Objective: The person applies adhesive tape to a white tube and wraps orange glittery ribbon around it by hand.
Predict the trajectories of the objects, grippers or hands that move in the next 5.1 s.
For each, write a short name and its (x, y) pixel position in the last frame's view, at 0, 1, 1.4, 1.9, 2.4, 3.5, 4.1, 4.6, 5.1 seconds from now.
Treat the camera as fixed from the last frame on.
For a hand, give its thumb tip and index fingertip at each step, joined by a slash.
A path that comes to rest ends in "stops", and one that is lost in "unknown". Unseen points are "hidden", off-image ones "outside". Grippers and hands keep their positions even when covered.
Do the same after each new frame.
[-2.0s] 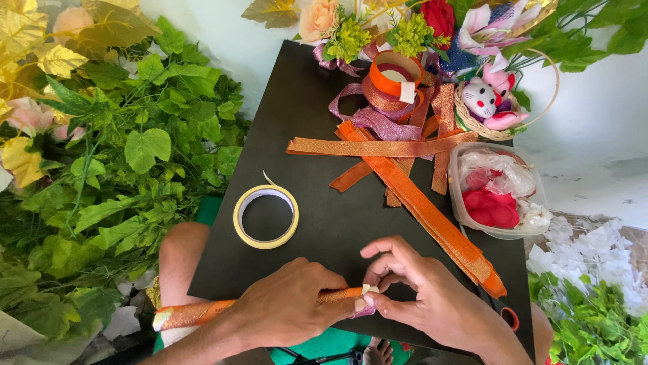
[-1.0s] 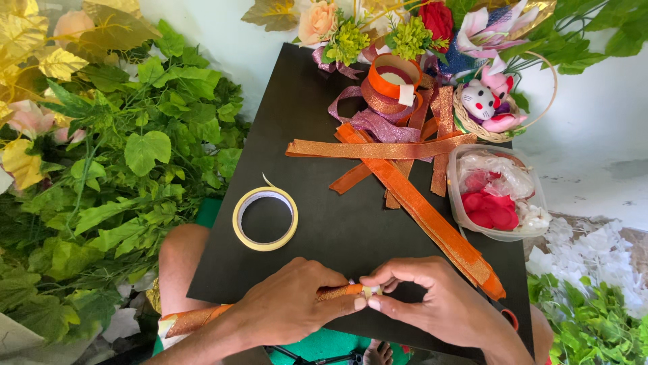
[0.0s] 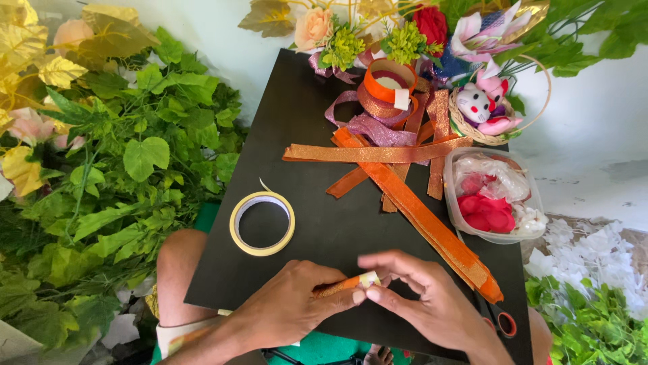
tube wrapped in orange glitter ribbon: (299, 301) (315, 316) (319, 318) (329, 322) (347, 313) (344, 311) (353, 321) (343, 310) (347, 309)
short pink glitter ribbon piece: (355, 278) (365, 275) (362, 271) (368, 277) (370, 276) (371, 273) (378, 275) (371, 271) (370, 273)
left hand: (365, 289)/(327, 313) (354, 254)/(354, 299) (352, 255)/(357, 303) (360, 261)/(367, 311) (366, 274)/(367, 310) (361, 261)/(371, 306) (369, 268)/(377, 315) (361, 256)/(360, 299) (358, 262)/(357, 305)
right hand: (369, 293)/(357, 268) (370, 280)/(374, 294) (367, 278)/(377, 296) (373, 282)/(356, 278) (371, 281)/(360, 285) (377, 278)/(378, 294) (378, 280)/(366, 283) (380, 276)/(379, 295) (377, 278)/(380, 296)

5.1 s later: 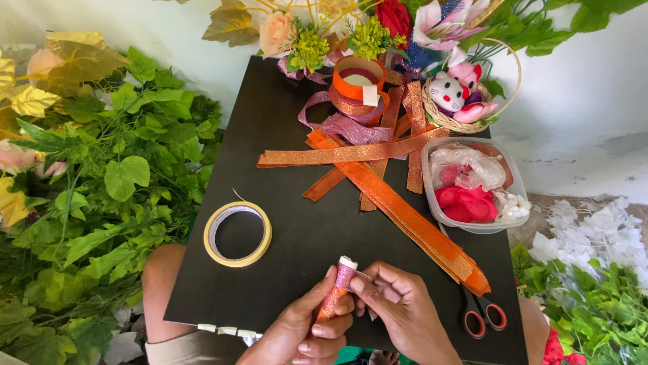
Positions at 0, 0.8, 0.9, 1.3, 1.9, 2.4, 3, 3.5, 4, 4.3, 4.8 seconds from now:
tube wrapped in orange glitter ribbon: (324, 316) (332, 321) (332, 317) (323, 316) (323, 316) (326, 316) (330, 331) (303, 356) (209, 356) (204, 363) (215, 361)
short pink glitter ribbon piece: (346, 277) (354, 275) (353, 275) (347, 278) (345, 276) (345, 278) (347, 289) (319, 314) (227, 307) (221, 314) (229, 318)
left hand: (334, 267)/(334, 311) (344, 268)/(354, 310) (343, 267)/(347, 310) (337, 264)/(339, 308) (334, 260)/(338, 311) (336, 264)/(336, 313) (334, 272)/(356, 331) (312, 319)/(315, 359) (219, 306)/(233, 347) (214, 315)/(227, 354) (222, 318)/(236, 354)
right hand: (353, 282)/(358, 300) (354, 281)/(347, 289) (352, 281)/(349, 293) (353, 281)/(358, 297) (352, 280)/(354, 296) (351, 281)/(359, 298) (350, 294)/(339, 288) (317, 324)/(315, 323) (292, 351)/(293, 350) (274, 337)/(273, 340) (270, 329)/(269, 344)

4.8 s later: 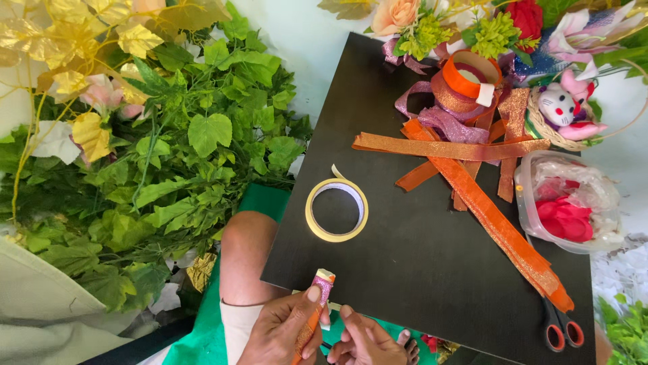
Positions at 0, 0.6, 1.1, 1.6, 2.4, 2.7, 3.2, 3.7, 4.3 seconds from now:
tube wrapped in orange glitter ribbon: (308, 326) (396, 307) (408, 303) (411, 304) stops
short pink glitter ribbon piece: (321, 288) (409, 259) (421, 257) (424, 256) (424, 257) (425, 257) (425, 261) (428, 263) (433, 266)
small piece of cream tape: (334, 306) (426, 276) (424, 264) (427, 265) (427, 264) hidden hidden hidden (432, 276)
left hand: (316, 287)/(326, 324) (406, 257)/(412, 293) (426, 260)/(431, 288) (430, 260)/(432, 290) (428, 259)/(434, 292) (426, 258)/(434, 293) (425, 265)/(434, 306) (438, 265)/(447, 310) (434, 260)/(444, 308)
right hand: (344, 306)/(339, 320) (433, 282)/(430, 287) (431, 268)/(431, 273) (431, 264)/(431, 272) (430, 264)/(431, 273) (429, 264)/(430, 277) (429, 269)/(427, 277) (433, 275)/(418, 267) (438, 276)/(425, 280)

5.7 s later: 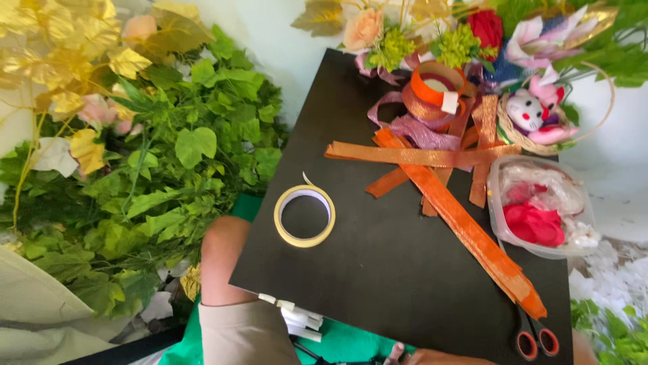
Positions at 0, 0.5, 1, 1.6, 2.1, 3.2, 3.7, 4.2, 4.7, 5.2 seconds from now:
tube wrapped in orange glitter ribbon: hidden (376, 348) (397, 303) (393, 275) (393, 275) (391, 294) (393, 310) (394, 311) (399, 302) (400, 302)
short pink glitter ribbon piece: hidden hidden hidden hidden (421, 125) (447, 281) (434, 291) (435, 298) (438, 302) (440, 307)

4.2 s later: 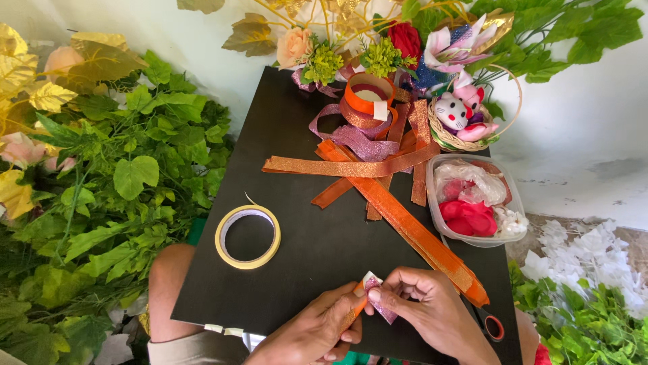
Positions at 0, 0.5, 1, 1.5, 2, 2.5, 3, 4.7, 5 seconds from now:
tube wrapped in orange glitter ribbon: (342, 320) (345, 311) (348, 311) (348, 314) (343, 322) (336, 326) (210, 321) (168, 342) (189, 341)
short pink glitter ribbon piece: (381, 302) (382, 305) (385, 310) (378, 310) (374, 316) (368, 318) (292, 287) (269, 292) (297, 308)
small piece of cream tape: hidden hidden hidden hidden hidden hidden hidden (273, 361) (345, 336)
left hand: (353, 295)/(377, 307) (380, 296)/(360, 320) (378, 304)/(362, 323) (366, 327)/(378, 312) (364, 332)/(356, 332) (352, 350)/(365, 320) (283, 281)/(256, 318) (265, 289)/(222, 322) (295, 308)/(248, 336)
right hand: (369, 293)/(377, 310) (369, 297)/(384, 317) (374, 303)/(387, 322) (379, 316)/(365, 293) (375, 319)/(362, 298) (368, 326)/(357, 296) (277, 357)/(274, 350) outside/(297, 357) (348, 337)/(356, 340)

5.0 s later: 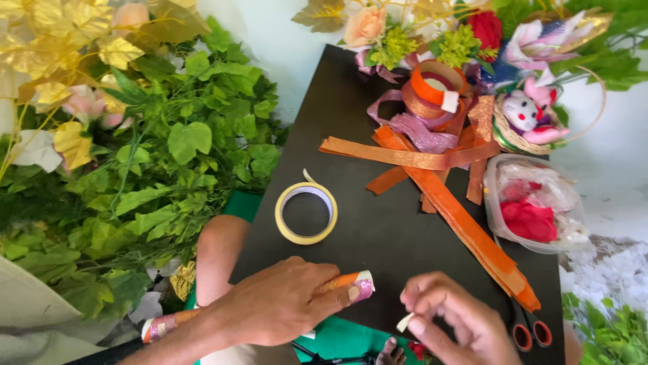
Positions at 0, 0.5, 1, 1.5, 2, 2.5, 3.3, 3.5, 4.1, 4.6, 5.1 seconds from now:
tube wrapped in orange glitter ribbon: (258, 306) (291, 312) (290, 310) (292, 305) (293, 306) (296, 305) (337, 303) (346, 306) (359, 304) (372, 301) (380, 304)
short pink glitter ribbon piece: (157, 328) (201, 322) (203, 321) (208, 317) (209, 318) (212, 318) hidden hidden hidden hidden hidden
short pink glitter ribbon piece: (363, 289) (395, 309) (391, 314) (391, 312) (388, 313) (388, 311) (402, 281) (403, 275) (400, 266) (404, 266) (406, 268)
small piece of cream tape: (405, 322) (398, 301) (394, 299) (392, 293) (391, 293) (392, 287) (387, 256) (382, 260) hidden hidden hidden
left hand: (361, 289)/(313, 309) (397, 305)/(347, 325) (394, 303)/(351, 324) (393, 299)/(351, 320) (390, 298)/(347, 316) (390, 291)/(348, 312) (388, 260)/(367, 292) (392, 255)/(372, 295) (390, 248)/(384, 297) (393, 251)/(392, 300) (398, 258)/(393, 304)
right hand: (409, 324)/(416, 328) (400, 305)/(409, 306) (390, 300)/(401, 302) (391, 298)/(397, 294) (390, 296)/(391, 294) (393, 298)/(380, 283) (398, 274)/(398, 286) (399, 272)/(399, 284) (402, 269)/(401, 280) (408, 269)/(411, 281) (414, 271)/(399, 256)

